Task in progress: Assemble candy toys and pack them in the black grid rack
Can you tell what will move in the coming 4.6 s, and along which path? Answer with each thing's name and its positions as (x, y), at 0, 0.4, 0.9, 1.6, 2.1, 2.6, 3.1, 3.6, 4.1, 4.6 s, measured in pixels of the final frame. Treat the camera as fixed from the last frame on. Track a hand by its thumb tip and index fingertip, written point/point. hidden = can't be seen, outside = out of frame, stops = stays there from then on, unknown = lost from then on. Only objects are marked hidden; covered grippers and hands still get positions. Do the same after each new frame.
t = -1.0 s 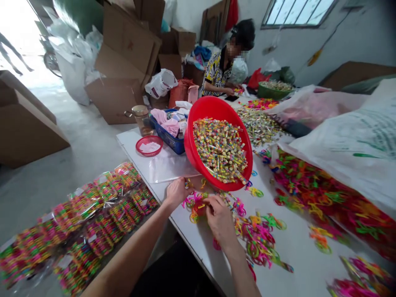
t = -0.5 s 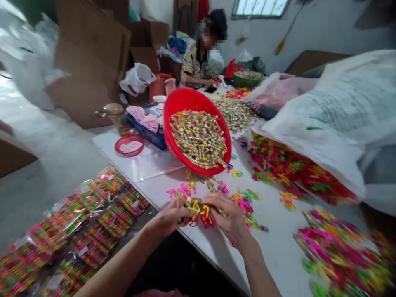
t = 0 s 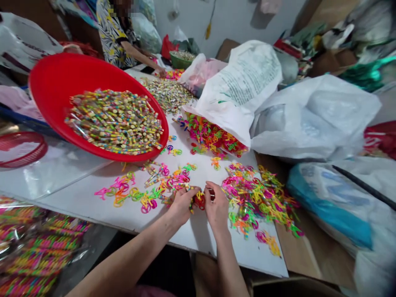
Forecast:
bunch of striped candy sticks: (189, 190) (197, 193) (178, 201) (168, 204) (172, 207) (172, 209) (169, 212) (163, 203) (164, 200) (164, 210)
yellow and red toy bicycle: (199, 199) (204, 203) (184, 215) (175, 215) (176, 220) (176, 222) (175, 214) (174, 212) (185, 214) (180, 225)
left hand: (202, 188)/(200, 191) (208, 192)/(205, 196) (189, 206)/(186, 198) (179, 208)/(178, 207) (183, 215)/(184, 215) (183, 215)/(182, 218) (173, 213)/(179, 211) (175, 202)/(176, 204) (172, 205)/(177, 198) (174, 214)/(176, 218)
right hand: (207, 190)/(205, 183) (205, 211)/(210, 200) (206, 205)/(205, 202) (188, 215)/(185, 205) (188, 218)/(185, 212) (188, 218)/(184, 212) (182, 212)/(177, 209) (172, 221)/(180, 204) (188, 218)/(182, 216) (181, 217)/(178, 225)

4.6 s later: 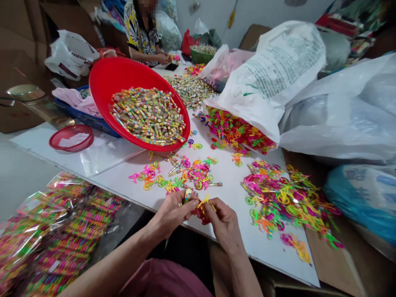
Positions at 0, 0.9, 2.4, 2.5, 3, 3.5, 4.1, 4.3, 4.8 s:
bunch of striped candy sticks: (189, 195) (196, 217) (182, 201) (182, 202) (188, 204) (164, 165) (179, 170) (182, 178) (177, 180)
yellow and red toy bicycle: (204, 209) (207, 213) (203, 202) (202, 204) (216, 202) (223, 188) hidden hidden hidden
left hand: (199, 199)/(200, 203) (199, 215)/(209, 208) (198, 201)/(198, 199) (198, 203)/(196, 202) (202, 200)/(201, 201) (170, 168)/(170, 163) (183, 175)/(183, 173) (191, 184)/(192, 186) (185, 182)/(188, 178)
right hand: (205, 203)/(201, 209) (207, 211)/(205, 220) (204, 198)/(203, 204) (204, 200)/(203, 206) (226, 198)/(224, 205) (225, 189)/(220, 188) (207, 183)/(200, 180) (198, 182)/(191, 180) unknown

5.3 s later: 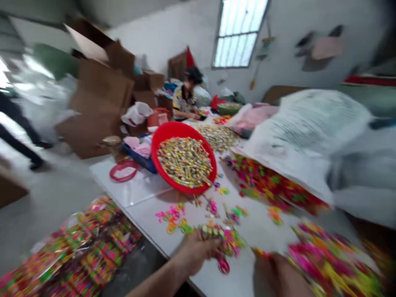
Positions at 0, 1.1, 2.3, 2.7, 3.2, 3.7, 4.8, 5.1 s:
bunch of striped candy sticks: (210, 233) (199, 233) (209, 217) (211, 221) (209, 217) (212, 224) (212, 238) (210, 239)
bunch of neon toy bicycles: hidden hidden (226, 238) (228, 242) (230, 246) (230, 252) (228, 258) (231, 258)
left hand: (223, 238)/(225, 241) (214, 244)/(216, 240) (223, 228)/(220, 222) (229, 234)/(224, 229) (223, 228)/(219, 230) (224, 239)/(223, 239) (224, 252)/(224, 246) (222, 252)/(221, 246)

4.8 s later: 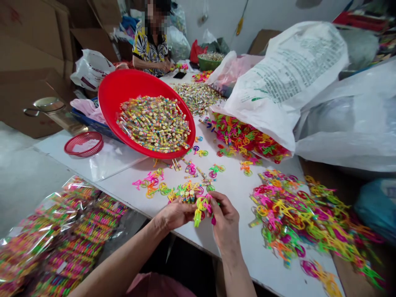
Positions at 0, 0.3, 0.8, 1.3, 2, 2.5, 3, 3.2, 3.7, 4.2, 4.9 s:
bunch of striped candy sticks: (188, 196) (186, 198) (188, 200) (188, 197) (190, 200) (185, 190) (182, 186) (181, 185) (177, 184) (178, 186) (173, 180)
bunch of neon toy bicycles: (202, 210) (205, 209) (207, 207) (208, 211) (207, 214) (203, 205) (196, 203) (195, 202) (195, 201) (194, 203) (208, 223)
left hand: (198, 206)/(199, 201) (197, 207)/(197, 201) (200, 209)/(202, 206) (198, 204)/(199, 206) (200, 208)/(201, 206) (198, 193)/(194, 191) (194, 190)/(189, 187) (193, 189)/(189, 185) (191, 190)/(191, 185) (193, 192)/(188, 190) (189, 190)/(183, 185)
right hand: (211, 200)/(209, 195) (210, 198)/(208, 196) (213, 197)/(211, 194) (212, 205)/(207, 197) (213, 206)/(211, 204) (212, 201)/(206, 197) (200, 202)/(205, 203) (201, 202)/(200, 197) (201, 191)/(197, 189) (203, 196)/(199, 195) (202, 211)/(201, 207)

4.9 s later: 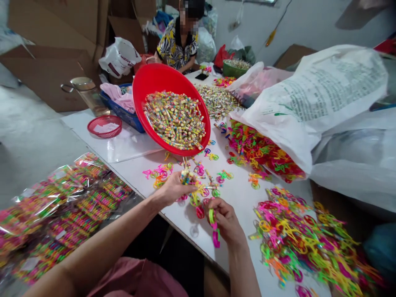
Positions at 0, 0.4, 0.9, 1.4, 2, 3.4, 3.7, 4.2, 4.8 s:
bunch of striped candy sticks: (186, 177) (183, 175) (192, 193) (190, 203) (196, 208) (197, 195) (192, 197) (187, 218) (190, 247)
bunch of neon toy bicycles: (213, 224) (205, 194) hidden hidden hidden hidden hidden hidden hidden
yellow toy bicycle: hidden hidden (212, 200) (208, 215) (236, 222) hidden hidden hidden hidden
pink and green toy bicycle: hidden hidden hidden hidden hidden (207, 205) (202, 208) (201, 223) (206, 253)
left hand: (201, 189)/(194, 183) (199, 181)/(194, 179) (203, 200)/(202, 203) (203, 215)/(201, 214) (205, 213)/(206, 210) (201, 200)/(201, 198) (198, 205)/(196, 205) (197, 222)/(193, 226) (203, 262)/(197, 255)
right hand: (210, 211)/(208, 208) (210, 185)/(210, 179) (218, 201)/(215, 201) (210, 209)/(208, 215) (252, 224)/(248, 225) (212, 198)/(212, 205) (208, 204)/(208, 211) (203, 222)/(205, 233) (208, 266)/(208, 275)

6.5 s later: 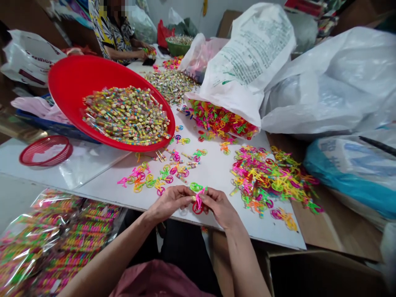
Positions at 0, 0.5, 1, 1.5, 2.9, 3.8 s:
bunch of striped candy sticks: hidden hidden hidden hidden (157, 189) (173, 193)
pink and green toy bicycle: (198, 199) (197, 202) (197, 196) (185, 193) (185, 193) hidden
left hand: (194, 197)/(195, 196) (191, 201)/(193, 199) (188, 193)/(191, 189) (156, 161)/(161, 158) (165, 189)/(167, 190) (183, 195)/(182, 199)
right hand: (200, 195)/(200, 203) (197, 199)/(198, 206) (205, 190)/(207, 198) (177, 156)/(171, 153) (179, 169)/(180, 165) (185, 189)/(188, 194)

